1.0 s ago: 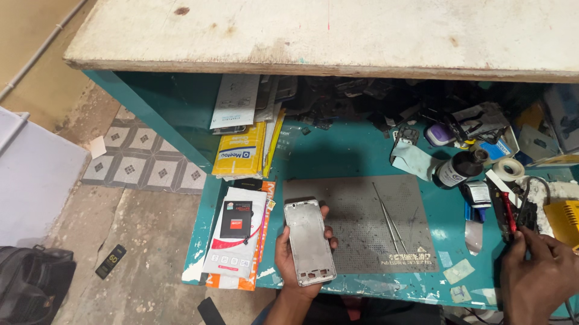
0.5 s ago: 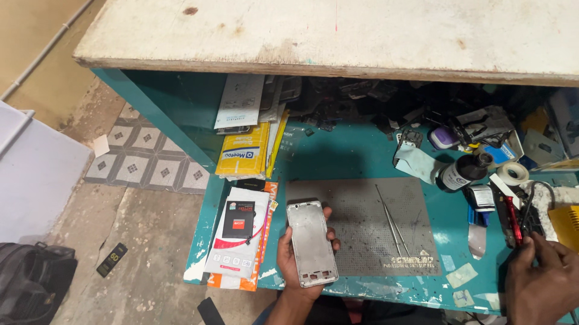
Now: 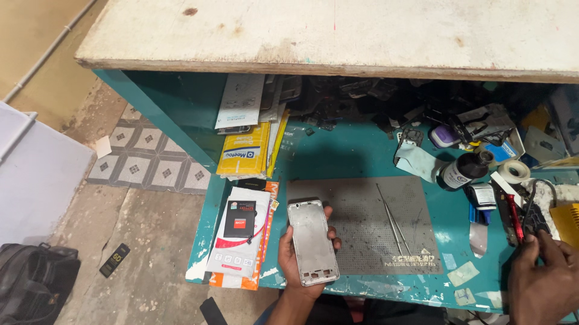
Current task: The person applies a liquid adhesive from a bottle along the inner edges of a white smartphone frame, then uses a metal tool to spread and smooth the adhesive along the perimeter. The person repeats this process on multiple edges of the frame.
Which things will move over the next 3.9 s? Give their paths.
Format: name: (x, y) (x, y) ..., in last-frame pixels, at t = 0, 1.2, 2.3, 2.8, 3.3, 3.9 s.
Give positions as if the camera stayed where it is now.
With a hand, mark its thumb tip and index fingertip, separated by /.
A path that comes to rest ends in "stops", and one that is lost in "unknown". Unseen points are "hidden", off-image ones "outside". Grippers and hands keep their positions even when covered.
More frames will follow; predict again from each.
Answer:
right hand: (536, 250)/(544, 237) (353, 229)/(353, 216) (392, 232)/(396, 224) (397, 230)/(400, 221) stops

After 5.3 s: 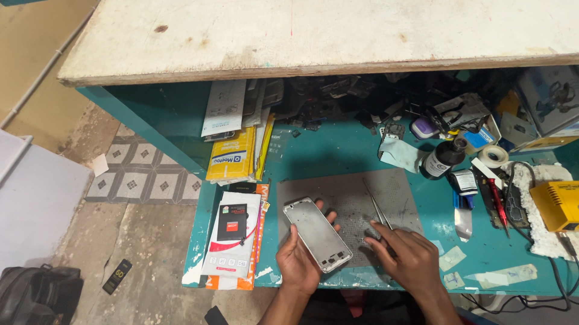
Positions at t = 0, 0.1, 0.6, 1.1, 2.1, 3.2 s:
white smartphone frame: (318, 235) (317, 235) (318, 235) (316, 234) (319, 235) (333, 242)
left hand: (289, 223)/(310, 203) (289, 223)/(310, 203) (289, 222)/(310, 203) (289, 222)/(309, 203) (291, 223)/(310, 203) (326, 260)/(296, 205)
right hand: (365, 238)/(371, 217) (364, 240)/(370, 217) (364, 239)/(370, 218) (363, 238)/(369, 218) (364, 238)/(370, 215) (347, 272)/(379, 208)

